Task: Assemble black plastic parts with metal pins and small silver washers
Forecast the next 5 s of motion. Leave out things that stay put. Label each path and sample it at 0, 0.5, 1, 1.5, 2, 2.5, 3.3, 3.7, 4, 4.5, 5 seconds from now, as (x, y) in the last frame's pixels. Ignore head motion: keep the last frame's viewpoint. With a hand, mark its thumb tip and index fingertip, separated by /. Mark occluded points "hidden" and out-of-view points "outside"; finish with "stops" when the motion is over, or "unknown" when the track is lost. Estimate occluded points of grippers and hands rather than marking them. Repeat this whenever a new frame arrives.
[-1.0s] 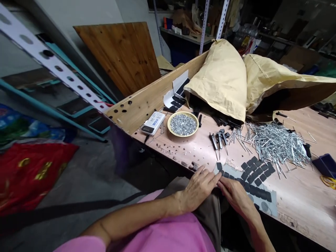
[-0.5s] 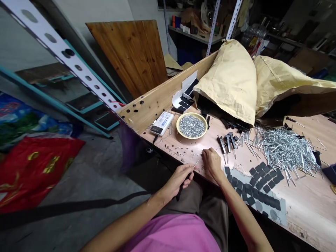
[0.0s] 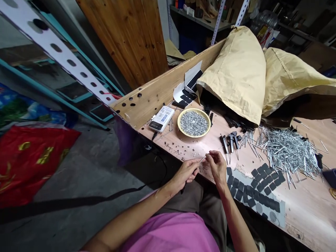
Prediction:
black plastic part with metal pin: (193, 170) (203, 167) (205, 172) (209, 173) (212, 174) (217, 173) (221, 174) (223, 178) (225, 180) (225, 179) (229, 178)
small silver washer: (206, 155) (212, 160) (214, 165) (218, 171) (218, 172) (222, 172) hidden hidden hidden hidden hidden
left hand: (202, 163)/(205, 160) (210, 166)/(212, 162) (211, 172)/(214, 168) (212, 176)/(216, 172) (214, 176)/(218, 174) (215, 176)/(221, 174) (217, 177)/(222, 175) (228, 180)/(227, 183) (230, 183)/(228, 185) (231, 183)/(229, 181) (234, 181)/(233, 179)
right hand: (208, 154)/(209, 153) (214, 160)/(218, 158) (216, 167)/(214, 163) (219, 171)/(215, 170) (221, 172)/(216, 173) (225, 174)/(219, 172) (227, 174)/(224, 176) (230, 176)/(224, 174) (231, 179)/(226, 177) (231, 179)/(227, 179) (238, 175)/(228, 172)

